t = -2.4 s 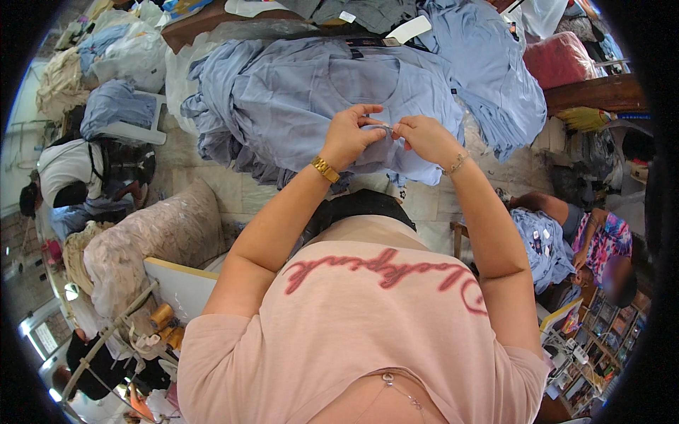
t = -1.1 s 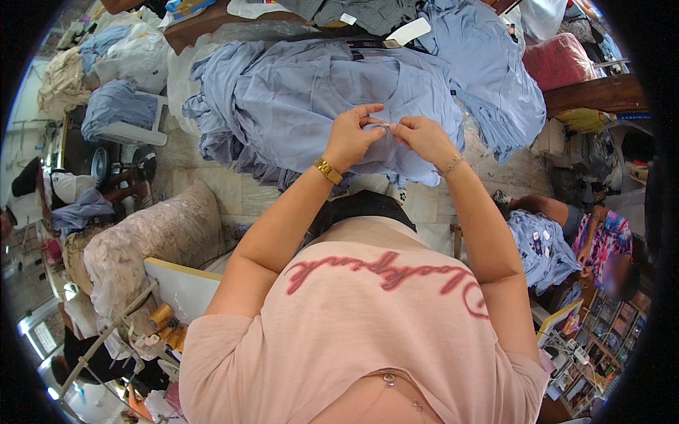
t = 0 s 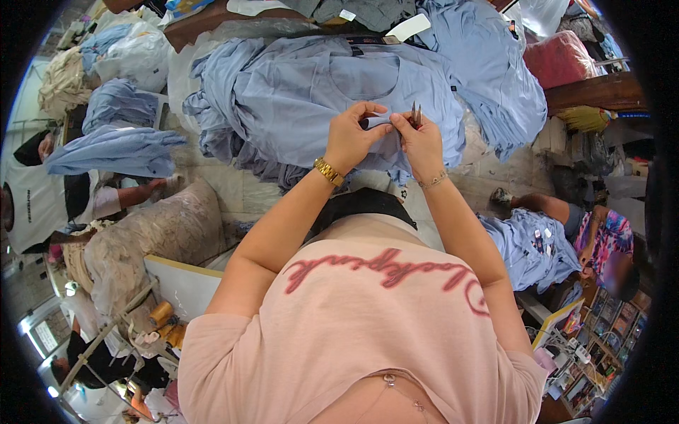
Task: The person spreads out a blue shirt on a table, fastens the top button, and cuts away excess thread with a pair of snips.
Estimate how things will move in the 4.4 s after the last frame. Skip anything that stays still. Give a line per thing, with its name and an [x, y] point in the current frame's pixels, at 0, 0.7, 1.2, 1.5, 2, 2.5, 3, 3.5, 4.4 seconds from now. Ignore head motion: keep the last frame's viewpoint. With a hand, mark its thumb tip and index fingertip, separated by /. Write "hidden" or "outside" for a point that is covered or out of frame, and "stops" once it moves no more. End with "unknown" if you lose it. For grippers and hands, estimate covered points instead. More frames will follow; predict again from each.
light blue buttoned shirt: [345, 104] [346, 102] [341, 106] [332, 94] [341, 95] [344, 95] [345, 112] [347, 118] [350, 113]
thread snips: [416, 117] [407, 115] [407, 122] [403, 121] [407, 121] [410, 141] [388, 180] [386, 186] [402, 164]
left hand: [388, 128]/[381, 110] [386, 126]/[380, 108] [392, 127]/[385, 115] [386, 122]/[377, 116] [389, 125]/[381, 120] [385, 143]/[377, 139] [347, 176]/[354, 173] [347, 179]/[353, 174] [360, 156]/[357, 152]
right hand: [396, 112]/[391, 123] [396, 119]/[400, 117] [396, 117]/[401, 118] [393, 115]/[397, 115] [396, 116]/[400, 119] [392, 137]/[396, 135] [384, 185]/[373, 170] [383, 188]/[370, 172] [387, 163]/[389, 158]

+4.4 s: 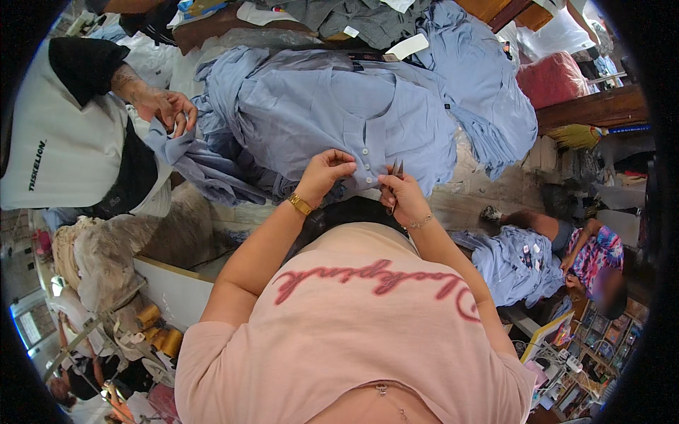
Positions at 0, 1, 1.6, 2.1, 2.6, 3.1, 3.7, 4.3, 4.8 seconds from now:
light blue buttoned shirt: [348, 125] [348, 126] [347, 122] [348, 118] [344, 113] stops
thread snips: [396, 176] [397, 175] [400, 165] [402, 162] [402, 151] [402, 151] [411, 145] stops
left hand: [355, 167]/[352, 163] [359, 161]/[361, 164] [364, 148]/[366, 152] [366, 153]/[368, 155] [364, 140]/[367, 142] [379, 144]/[363, 114] [389, 137]/[383, 129] stops
right hand: [381, 175]/[383, 170] [383, 172]/[384, 170] [384, 163]/[384, 162] [386, 159]/[387, 159] [383, 152]/[393, 136] [392, 142]/[394, 138] [396, 131]/[400, 136] [406, 132]/[395, 142] [401, 132]/[394, 145]

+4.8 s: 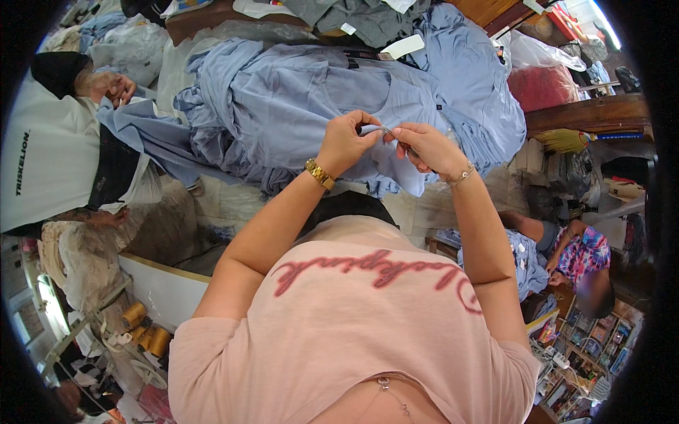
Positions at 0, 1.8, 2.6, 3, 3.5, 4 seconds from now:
thread snips: [406, 147] [393, 140] [399, 123] [404, 128] [393, 131] [387, 130]
left hand: [380, 133]/[377, 124] [376, 142]/[371, 138] [378, 134]/[370, 121] [380, 133]/[374, 123] stops
right hand: [396, 131]/[388, 143] [393, 140]/[391, 151] [382, 128]/[381, 123] [388, 122]/[384, 123] [398, 128]/[393, 139] [393, 127]/[391, 139]

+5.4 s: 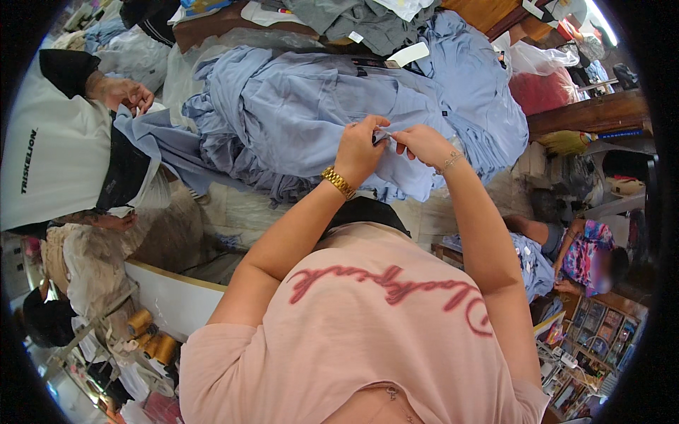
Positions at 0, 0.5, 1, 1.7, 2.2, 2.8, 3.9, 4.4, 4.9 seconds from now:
light blue buttoned shirt: [345, 113] [337, 115] [352, 119] [362, 108] [382, 97] [385, 94] [347, 119] [469, 129] [469, 129]
thread snips: [394, 136] [400, 129] [405, 131] [398, 143] [407, 140] [415, 139] [428, 165] [471, 241] [564, 268]
light blue shirt with hang tags: [170, 146] [170, 146] [170, 146] [170, 146] [170, 146] [170, 146] [136, 29] [159, 45] [373, 154]
left hand: [386, 141]/[385, 125] [385, 142]/[378, 123] [388, 147]/[379, 127] [382, 145]/[379, 134] [385, 142]/[378, 139] [389, 141]/[389, 130] [211, 35]/[146, 49] [147, 79]/[118, 64] [424, 191]/[459, 128]
right hand: [396, 137]/[402, 154] [397, 131]/[402, 145] [392, 137]/[393, 134] [394, 145]/[391, 135] [394, 138]/[395, 135] [396, 139]/[395, 135] [425, 152]/[421, 153] [474, 229]/[472, 227] [558, 252]/[578, 248]

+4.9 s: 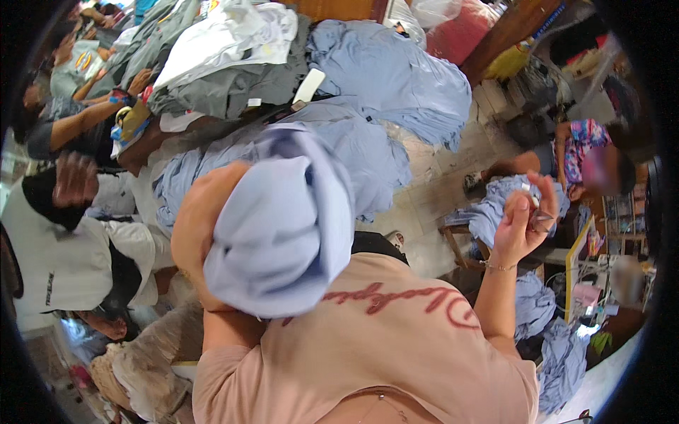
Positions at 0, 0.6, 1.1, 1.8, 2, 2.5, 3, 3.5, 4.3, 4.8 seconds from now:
light blue buttoned shirt: [345, 148] [345, 148] [345, 148] [345, 148] [345, 148] [345, 148] [345, 148] [345, 148] [345, 148] [267, 177]
thread snips: [536, 210] [515, 189] [576, 243] hidden hidden hidden hidden hidden hidden hidden
light blue shirt with hang tags: [281, 223] [433, 167] [513, 204] [569, 219] [592, 223] [595, 237] [589, 219] [589, 219] hidden hidden
left hand: [287, 259]/[275, 206] [472, 149]/[470, 103] [526, 212]/[542, 193] [597, 209]/[602, 203] [616, 210]/[621, 203] [634, 218]/[635, 198] [583, 221]/[587, 210] [506, 199]/[500, 195] [286, 202]/[286, 192] [262, 187]/[259, 179]
right hand: [519, 199]/[543, 179] [486, 183]/[535, 136] [571, 238]/[581, 225] [494, 282]/[491, 291] [491, 275]/[486, 282] [496, 267]/[492, 273] [498, 283]/[496, 287] [502, 286]/[504, 284] [390, 177]/[381, 174] [318, 155]/[321, 147]

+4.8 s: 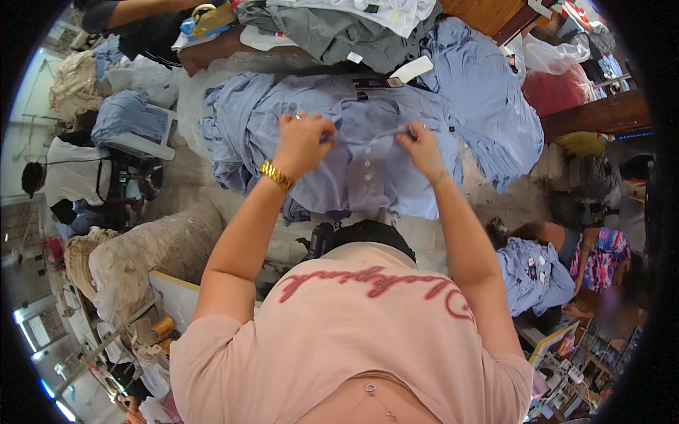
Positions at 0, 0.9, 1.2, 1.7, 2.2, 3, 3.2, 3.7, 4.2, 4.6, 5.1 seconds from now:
thread snips: hidden [415, 130] [398, 153] [403, 144] [407, 152] [417, 173] [421, 169] [416, 167] [415, 167] [416, 167] [422, 169]
left hand: [330, 144]/[331, 135] [368, 135]/[360, 129] [377, 145]/[365, 112] [378, 148]/[377, 112] [388, 147]/[383, 143] [388, 150]/[386, 150] [388, 150]/[387, 150] [387, 152]/[388, 150] stops
right hand: [396, 140]/[401, 134] [397, 129]/[399, 120] [382, 153]/[381, 148] [388, 144]/[386, 143] [396, 145]/[394, 145] [413, 145]/[401, 150] [409, 149]/[398, 158] [402, 149]/[398, 162] [402, 149]/[397, 162] [402, 152]/[402, 165] [403, 154]/[404, 167]

